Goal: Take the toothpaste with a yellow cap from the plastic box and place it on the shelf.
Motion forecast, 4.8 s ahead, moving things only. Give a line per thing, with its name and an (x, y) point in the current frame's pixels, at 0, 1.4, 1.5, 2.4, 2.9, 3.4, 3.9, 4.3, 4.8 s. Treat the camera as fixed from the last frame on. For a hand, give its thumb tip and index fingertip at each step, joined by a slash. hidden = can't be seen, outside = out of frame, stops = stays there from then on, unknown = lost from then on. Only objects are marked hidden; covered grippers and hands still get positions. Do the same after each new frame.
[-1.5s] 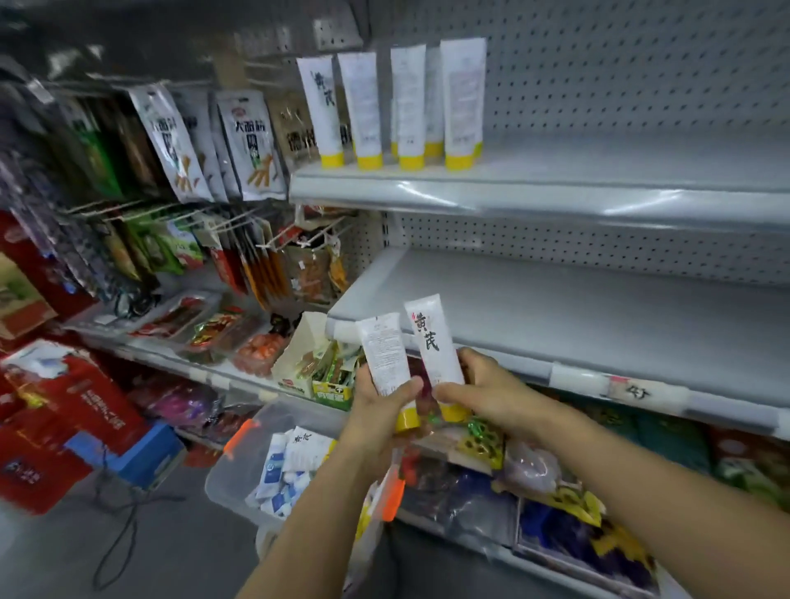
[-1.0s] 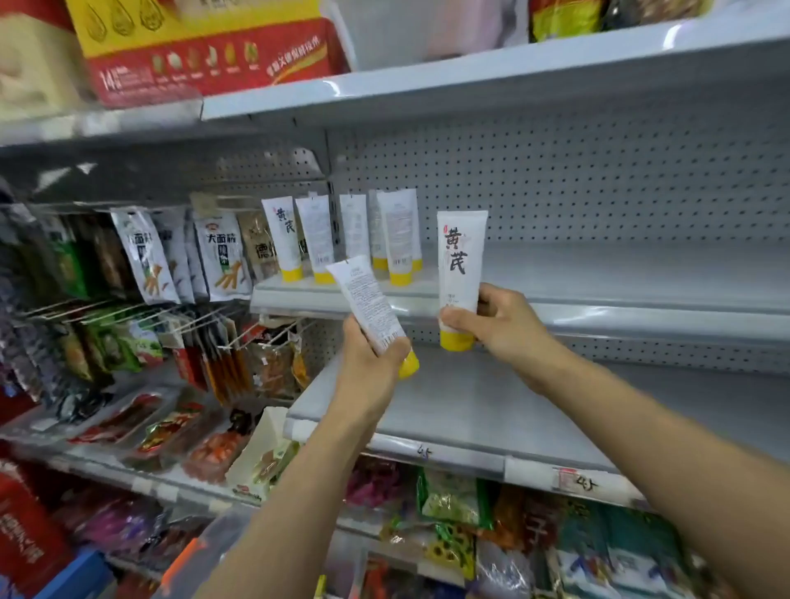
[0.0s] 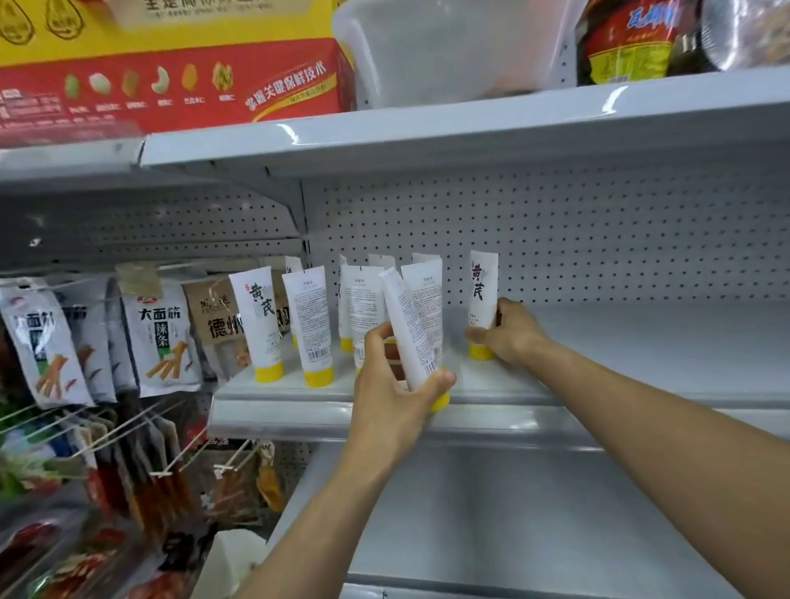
white tube with yellow cap: (483, 304) (493, 287) stops
white tube with yellow cap: (413, 336) (481, 319) (480, 320) (479, 312) stops
left hand: (450, 371)/(406, 323) (459, 380)/(448, 354) (457, 380)/(446, 355) (451, 472)/(438, 448) outside outside outside outside outside
right hand: (466, 332)/(479, 313) (468, 371)/(478, 333) (468, 375)/(478, 333) (537, 468)/(524, 429) outside outside outside outside outside

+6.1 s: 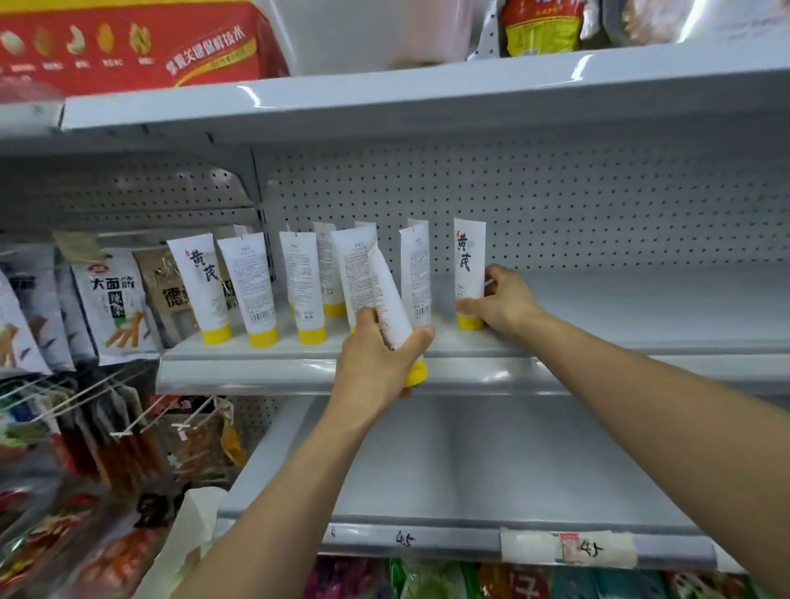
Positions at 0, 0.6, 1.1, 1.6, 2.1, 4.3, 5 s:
white tube with yellow cap: (469, 273) (467, 267) (469, 245) stops
white tube with yellow cap: (394, 314) (392, 317) (416, 297) (476, 278) (476, 284) hidden hidden
left hand: (432, 327)/(397, 319) (428, 329)/(396, 323) (453, 300)/(419, 298) (427, 328)/(416, 307) (429, 335)/(422, 323) outside outside
right hand: (455, 306)/(470, 285) (462, 302)/(488, 281) (427, 352)/(422, 332) (456, 319)/(471, 292) (459, 327)/(476, 294) outside outside

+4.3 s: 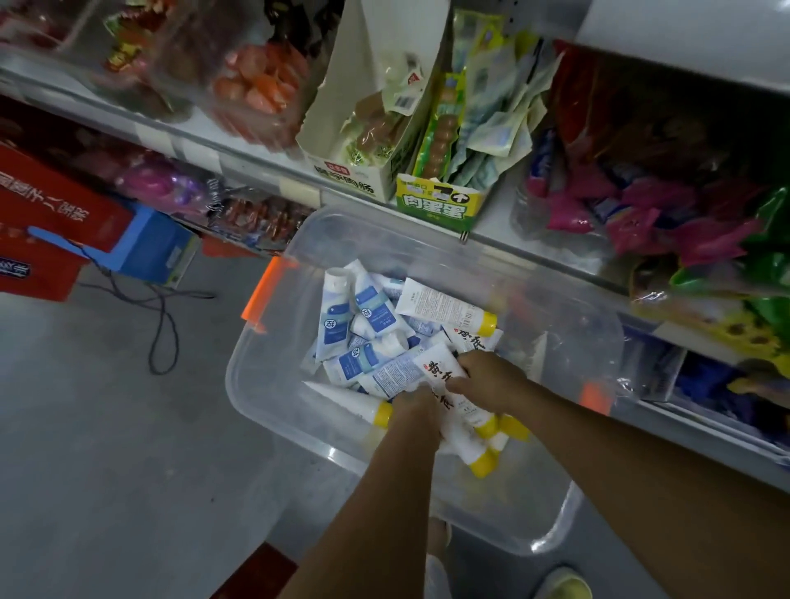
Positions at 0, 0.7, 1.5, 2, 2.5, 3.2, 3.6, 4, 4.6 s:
white tube with yellow cap: (457, 385) outside hidden hidden hidden hidden hidden hidden hidden
white tube with yellow cap: (457, 432) (775, 551) hidden hidden hidden hidden hidden hidden hidden
left hand: (433, 388)/(431, 395) outside/(727, 402) unknown
right hand: (445, 382)/(457, 382) outside unknown

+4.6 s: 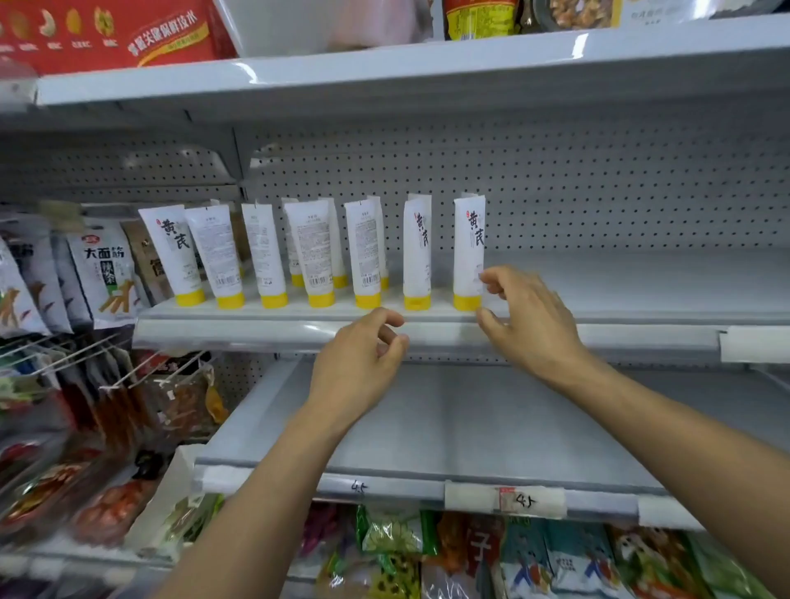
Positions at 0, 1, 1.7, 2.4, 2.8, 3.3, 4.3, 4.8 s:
white tube with yellow cap: hidden outside outside outside outside (338, 516) (542, 230) (515, 243)
white tube with yellow cap: outside outside outside outside outside (282, 546) (449, 263) (457, 263)
left hand: (402, 333)/(404, 321) outside outside outside outside (330, 562)/(310, 516) (471, 291)/(441, 274) (475, 292)/(449, 271)
right hand: (482, 308)/(483, 276) outside outside outside outside (325, 561)/(338, 520) (519, 272)/(526, 254) (505, 276)/(514, 257)

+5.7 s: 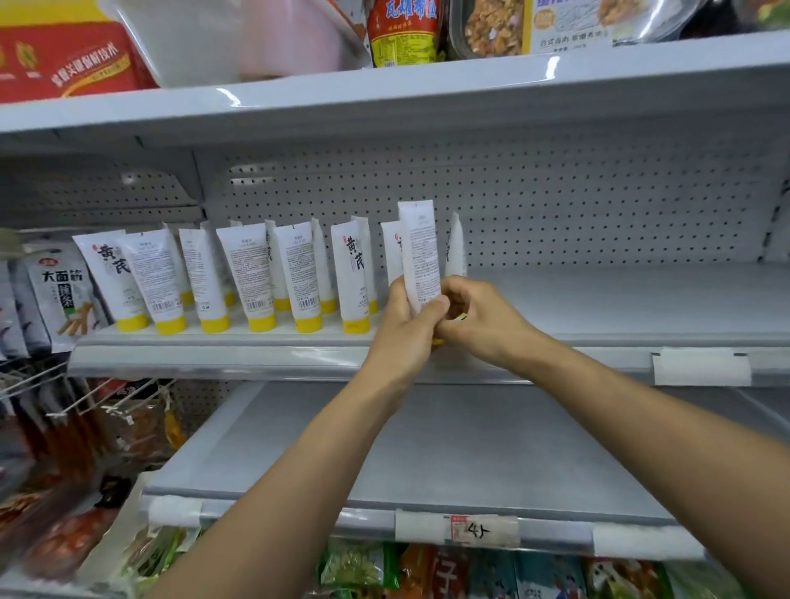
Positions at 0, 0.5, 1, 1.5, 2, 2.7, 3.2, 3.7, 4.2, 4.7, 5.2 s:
white tube with yellow cap: (422, 266) (454, 278) (454, 278) stops
white tube with yellow cap: outside outside outside outside outside outside outside outside outside (377, 456) (419, 317)
white tube with yellow cap: outside outside outside outside outside outside outside outside outside (427, 448) (527, 252)
left hand: (440, 299)/(430, 272) (407, 312)/(410, 300) (401, 326)/(403, 315) (309, 462)/(311, 452) outside outside outside outside outside/(248, 597) (409, 452)/(413, 434) (450, 343)/(423, 321)
right hand: (422, 325)/(416, 306) (443, 321)/(446, 305) (450, 325)/(464, 295) (362, 455)/(352, 428) outside outside outside outside outside (423, 498)/(412, 455) (494, 291)/(508, 267)

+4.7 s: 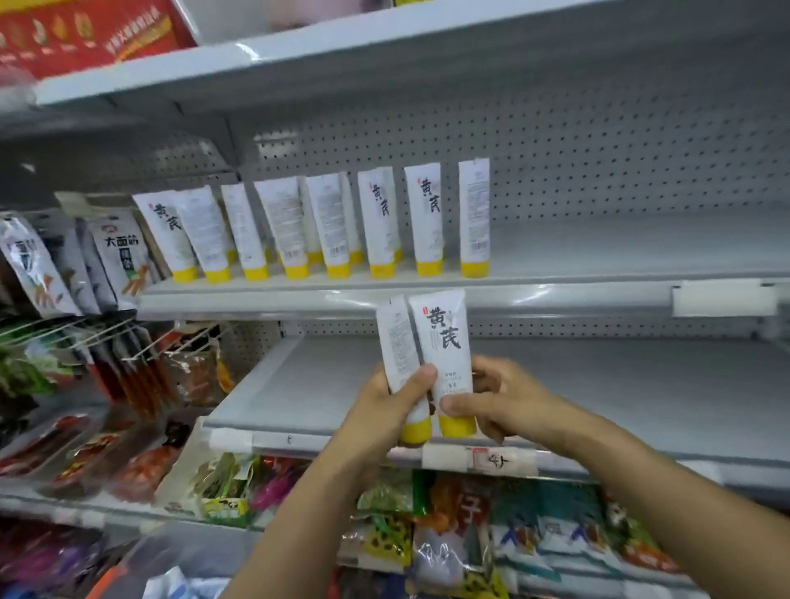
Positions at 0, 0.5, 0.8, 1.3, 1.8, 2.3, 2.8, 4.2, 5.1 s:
white tube with yellow cap: (402, 371) (441, 247) (450, 233) (457, 233) (492, 212) (533, 204) (528, 212) hidden hidden
white tube with yellow cap: (447, 362) (546, 187) (526, 204) (524, 204) (520, 189) (520, 189) (520, 189) hidden hidden
left hand: (431, 368)/(435, 357) (469, 276)/(444, 258) (482, 264)/(453, 244) (486, 264)/(455, 243) (515, 266)/(489, 232) (480, 269)/(473, 256) (482, 274)/(479, 264) outside outside
right hand: (444, 405)/(434, 374) (513, 229)/(528, 206) (505, 238)/(520, 218) (516, 241)/(548, 220) (475, 262)/(471, 244) (518, 236)/(521, 226) (520, 244)/(530, 227) outside outside

